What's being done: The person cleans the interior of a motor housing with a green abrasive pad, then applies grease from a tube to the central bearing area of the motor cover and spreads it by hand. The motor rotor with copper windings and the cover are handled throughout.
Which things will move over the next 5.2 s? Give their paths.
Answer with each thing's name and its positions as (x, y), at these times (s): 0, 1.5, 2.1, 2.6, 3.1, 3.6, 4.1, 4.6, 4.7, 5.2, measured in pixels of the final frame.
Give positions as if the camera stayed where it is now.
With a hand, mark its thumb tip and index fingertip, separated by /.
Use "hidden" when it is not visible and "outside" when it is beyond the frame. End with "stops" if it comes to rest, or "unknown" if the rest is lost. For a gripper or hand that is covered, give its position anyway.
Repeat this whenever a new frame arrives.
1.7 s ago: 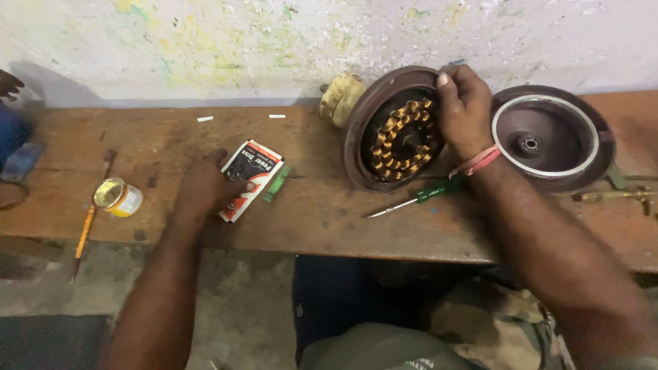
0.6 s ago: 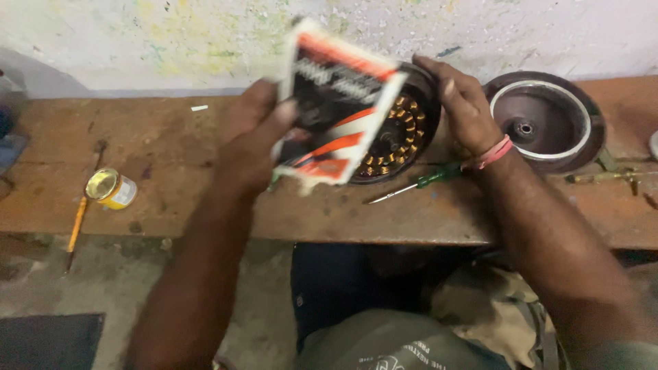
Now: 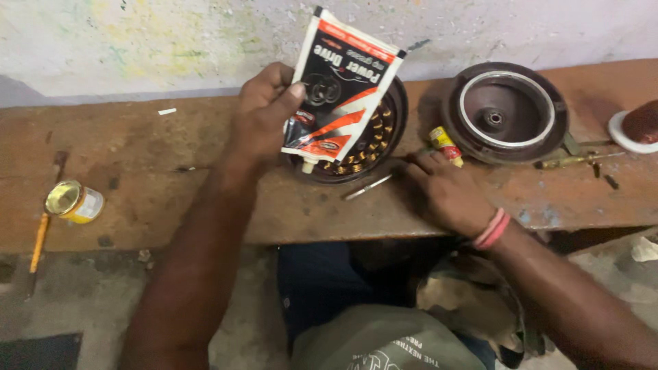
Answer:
black, orange and white grease pouch: (341, 90) (335, 67) (530, 113) (496, 117) (465, 139) (471, 132) (484, 142) (490, 134) (486, 131) (495, 136)
left hand: (299, 88)/(308, 87) (296, 87)/(300, 88) (441, 136)/(436, 127) (451, 168)/(449, 167) (445, 171)/(446, 176) (447, 195)/(449, 194) (457, 195)/(463, 192) (456, 189)/(459, 189) (456, 188)/(460, 186) (444, 178)/(450, 173)
right hand: (417, 195)/(401, 164) (449, 62)/(457, 39) (510, 124)/(508, 108) (467, 170)/(465, 164) (460, 168)/(454, 164) (462, 172)/(460, 164) (461, 168)/(460, 152) (485, 132)/(492, 108) (476, 145)/(472, 124) (458, 180)/(458, 156)

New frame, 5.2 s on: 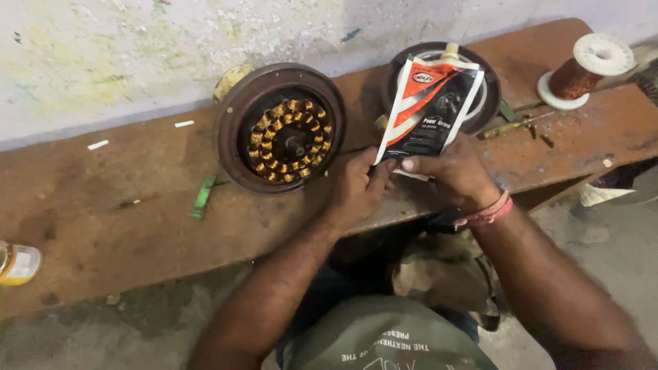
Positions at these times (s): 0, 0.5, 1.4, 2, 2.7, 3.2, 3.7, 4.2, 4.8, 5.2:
black, orange and white grease pouch: (432, 113) (439, 133) (432, 128) (426, 132) (430, 107) (426, 116) (417, 122) (424, 127) (422, 103) (442, 94)
left hand: (391, 163)/(397, 157) (398, 174)/(400, 171) (401, 178)/(401, 176) (398, 190)/(389, 194) (400, 173)/(401, 157) (403, 178)/(405, 175) (399, 175)/(405, 169) (407, 181)/(413, 177) (395, 163)/(400, 136) (408, 175)/(401, 156)
right hand: (403, 164)/(400, 139) (403, 158)/(407, 133) (401, 175)/(400, 155) (400, 153)/(404, 140) (411, 150)/(403, 149) (399, 157)/(399, 153) (407, 141)/(404, 122) (428, 131)/(426, 112) (413, 158)/(420, 155) (434, 144)/(426, 136)

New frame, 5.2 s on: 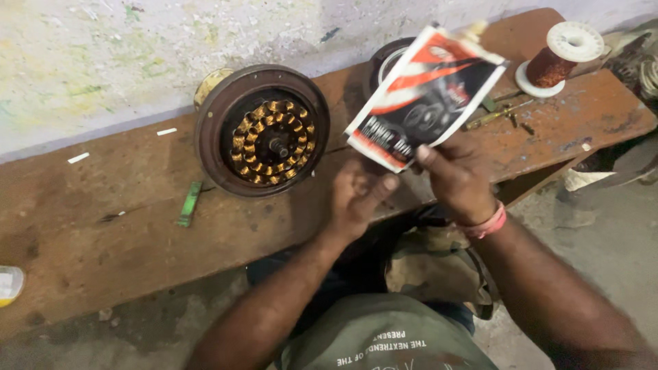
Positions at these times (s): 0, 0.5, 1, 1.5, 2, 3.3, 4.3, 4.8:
black, orange and white grease pouch: (427, 99) (398, 143) (399, 148) (405, 136) (413, 156) (393, 178) (393, 183) (390, 183)
left hand: (397, 180)/(390, 161) (400, 187)/(401, 181) (404, 199)/(412, 174) (409, 193)/(409, 176) (392, 192)/(393, 191) (385, 159)/(385, 153) (391, 153)/(392, 141) (389, 154)/(393, 145)
right hand: (421, 149)/(412, 141) (400, 176)/(396, 168) (412, 152)/(406, 138) (402, 161)/(394, 143) (396, 170)/(394, 152) (400, 170)/(396, 140) (400, 159)/(410, 140) (398, 160)/(408, 133)

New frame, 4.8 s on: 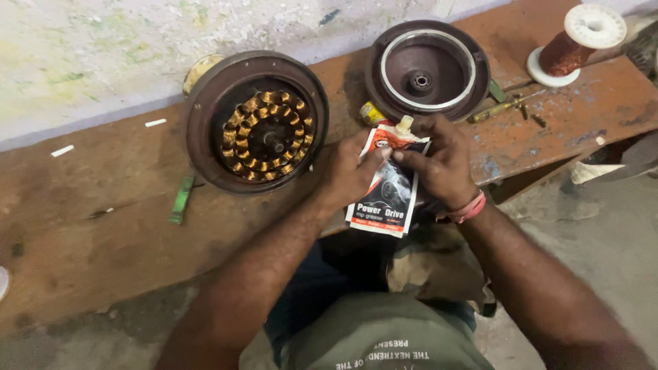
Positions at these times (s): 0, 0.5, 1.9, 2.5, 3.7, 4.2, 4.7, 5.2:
black, orange and white grease pouch: (388, 181) (387, 187) (383, 192) (384, 196) (384, 201) (380, 201) (372, 194) (370, 191)
left hand: (387, 150)/(391, 141) (390, 151)/(397, 143) (384, 150)/(393, 146) (385, 153)/(399, 148) (386, 160)/(399, 156) (385, 161)/(400, 156) (368, 153)/(365, 135) (363, 170)/(350, 126)
right hand: (396, 156)/(407, 128) (400, 157)/(413, 120) (396, 159)/(411, 123) (424, 120)/(428, 63) (438, 97)/(431, 65) (424, 120)/(426, 104) (426, 116)/(418, 53) (437, 132)/(411, 71)

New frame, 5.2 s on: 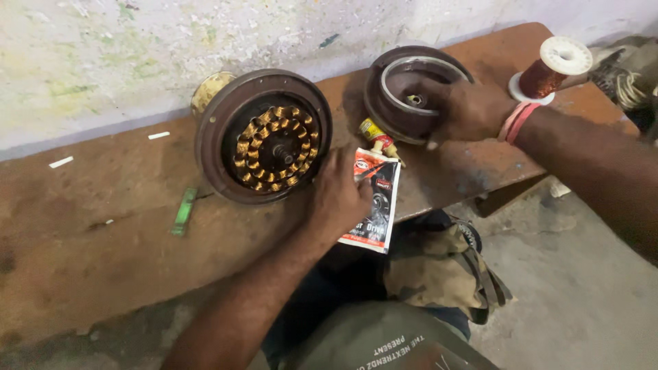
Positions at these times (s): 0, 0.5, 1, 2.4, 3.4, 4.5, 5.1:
black, orange and white grease pouch: (372, 200) (360, 209) stops
silver metal ring: (427, 86) (432, 44) (291, 148) (275, 156) (274, 155) (272, 153) (266, 151)
left hand: (366, 180)/(353, 139) (337, 164)/(306, 126) (258, 203)/(235, 173) (238, 192)/(207, 172) (234, 187)/(210, 183) (265, 207)/(196, 157) (257, 197)/(211, 168)
right hand: (432, 143)/(407, 88) (469, 23)/(472, 22) (352, 125)/(339, 109) (317, 147)/(313, 141) (315, 151)/(315, 146) (315, 172)/(299, 83) (312, 166)/(290, 98)

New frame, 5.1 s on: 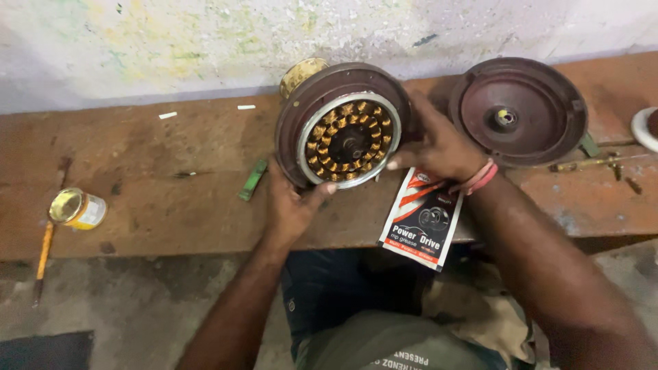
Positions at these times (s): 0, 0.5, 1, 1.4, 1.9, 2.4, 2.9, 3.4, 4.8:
black, orange and white grease pouch: (424, 218) (424, 218) (424, 218) (424, 218) (424, 218) (435, 217) (454, 217) (449, 227) (448, 232)
left hand: (334, 182)/(299, 145) (320, 121)/(310, 97) (317, 122)/(308, 112) (318, 126)/(292, 96) (358, 180)/(342, 149) (448, 220)/(429, 171) (453, 183)/(452, 173) (469, 187)/(473, 172) (460, 192)/(465, 187)
right hand: (393, 165)/(390, 94) (402, 109)/(383, 88) (395, 113)/(386, 90) (441, 131)/(450, 94) (446, 240)/(468, 194) (461, 227)/(477, 200) (492, 195)/(506, 163) (478, 199)/(487, 172) (470, 202)/(485, 170)

